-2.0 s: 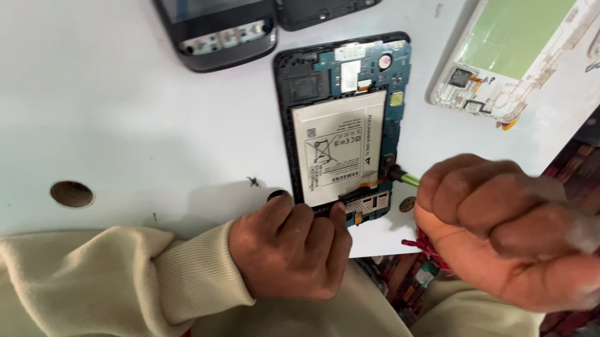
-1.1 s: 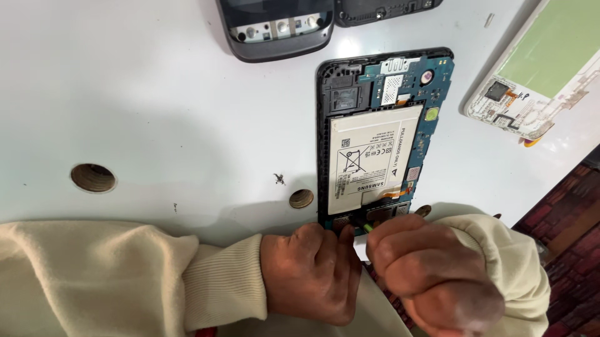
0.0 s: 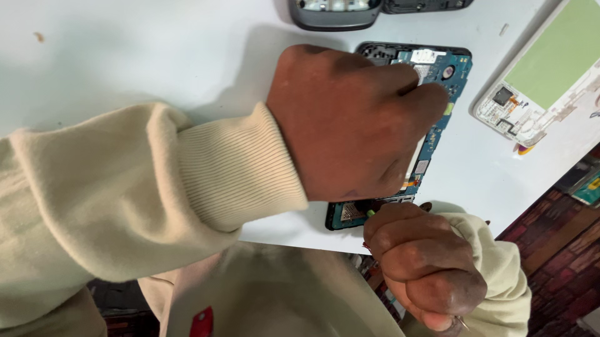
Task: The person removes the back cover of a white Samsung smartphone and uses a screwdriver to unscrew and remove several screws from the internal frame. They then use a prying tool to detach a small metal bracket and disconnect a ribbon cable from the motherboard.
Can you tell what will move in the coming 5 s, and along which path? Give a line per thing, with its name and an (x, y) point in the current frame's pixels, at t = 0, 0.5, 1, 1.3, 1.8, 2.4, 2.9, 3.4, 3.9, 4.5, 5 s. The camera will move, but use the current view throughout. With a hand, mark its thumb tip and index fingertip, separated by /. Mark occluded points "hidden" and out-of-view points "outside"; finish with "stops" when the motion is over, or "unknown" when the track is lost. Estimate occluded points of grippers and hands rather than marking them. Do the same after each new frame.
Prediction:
black and green screwdriver: (372, 213) (353, 228) (421, 206) (465, 192) (454, 151) (475, 166) (483, 145) (500, 141) outside (550, 125) (507, 110)
opened Samsung phone with white battery and blue board: (412, 150) (407, 160) (397, 170) (408, 173) (423, 171) (453, 175) (437, 160) (452, 161) (456, 153) stops
left hand: (390, 127)/(396, 113) (381, 125)/(399, 107) (377, 133)/(394, 123) (388, 147)/(402, 127) (436, 132)/(447, 120) (463, 137)/(510, 120) (455, 101)/(491, 90) (481, 92)/(493, 88) (496, 78)/(524, 51) (477, 93)/(518, 51) (476, 100)/(535, 48)
right hand: (444, 325)/(417, 290) outside/(417, 315) (417, 327)/(393, 290) (550, 296)/(478, 248) (428, 163)/(451, 158) (459, 152)/(482, 158) (472, 140)/(492, 142) (490, 137)/(510, 142) outside (547, 109)/(569, 100) (519, 108)/(514, 107)

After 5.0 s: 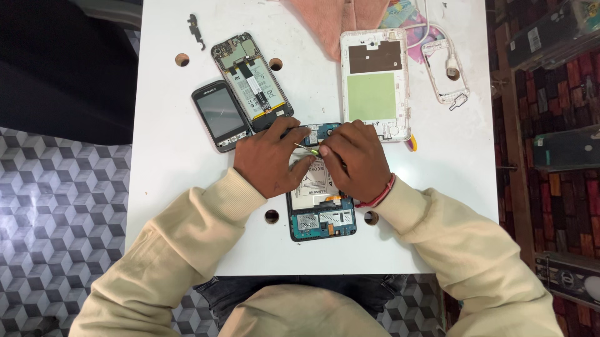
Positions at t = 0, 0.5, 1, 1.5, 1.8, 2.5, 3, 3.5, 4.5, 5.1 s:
black and green screwdriver: (321, 154) (320, 161) (329, 154) (366, 126) (375, 126) (371, 118) (368, 119) (364, 125) (362, 116) (311, 180)
left hand: (310, 158)/(306, 130) (304, 154)/(305, 146) (293, 140)/(298, 140) (303, 146)/(305, 137) (303, 154)/(306, 140) (313, 165)/(314, 142) (312, 166)/(312, 140) (311, 167)/(311, 141) stops
right hand: (323, 150)/(325, 150) (329, 147)/(331, 148) (359, 133)/(353, 132) (383, 128)/(376, 122) (384, 112)/(384, 103) (355, 132)/(381, 103) (353, 133)/(379, 104) (351, 133)/(371, 114) (347, 130)/(370, 93) (314, 173)/(312, 170)

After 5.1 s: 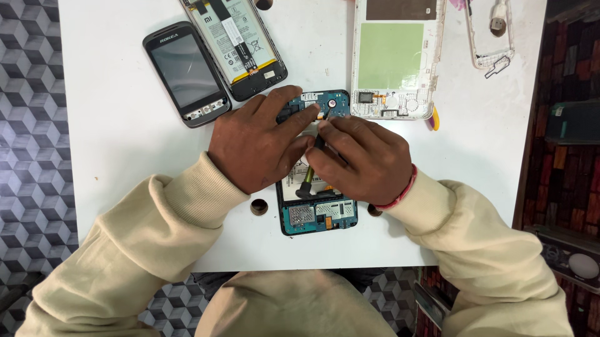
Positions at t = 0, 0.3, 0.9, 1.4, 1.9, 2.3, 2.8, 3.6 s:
black and green screwdriver: (314, 159) (375, 114) (378, 105) (373, 107) (346, 137) (373, 110) (369, 121) (374, 126)
left hand: (308, 143)/(314, 108) (312, 145)/(313, 110) (311, 145)/(317, 113) (312, 146)/(317, 114) (312, 143)/(318, 113) (309, 143)/(314, 100) (311, 144)/(312, 86) (310, 142)/(303, 76)
right hand: (318, 149)/(316, 147) (345, 121)/(360, 103) (354, 115)/(369, 91) (350, 117)/(364, 95) (330, 131)/(343, 119) (349, 122)/(377, 94) (344, 132)/(386, 93) (347, 130)/(394, 107)

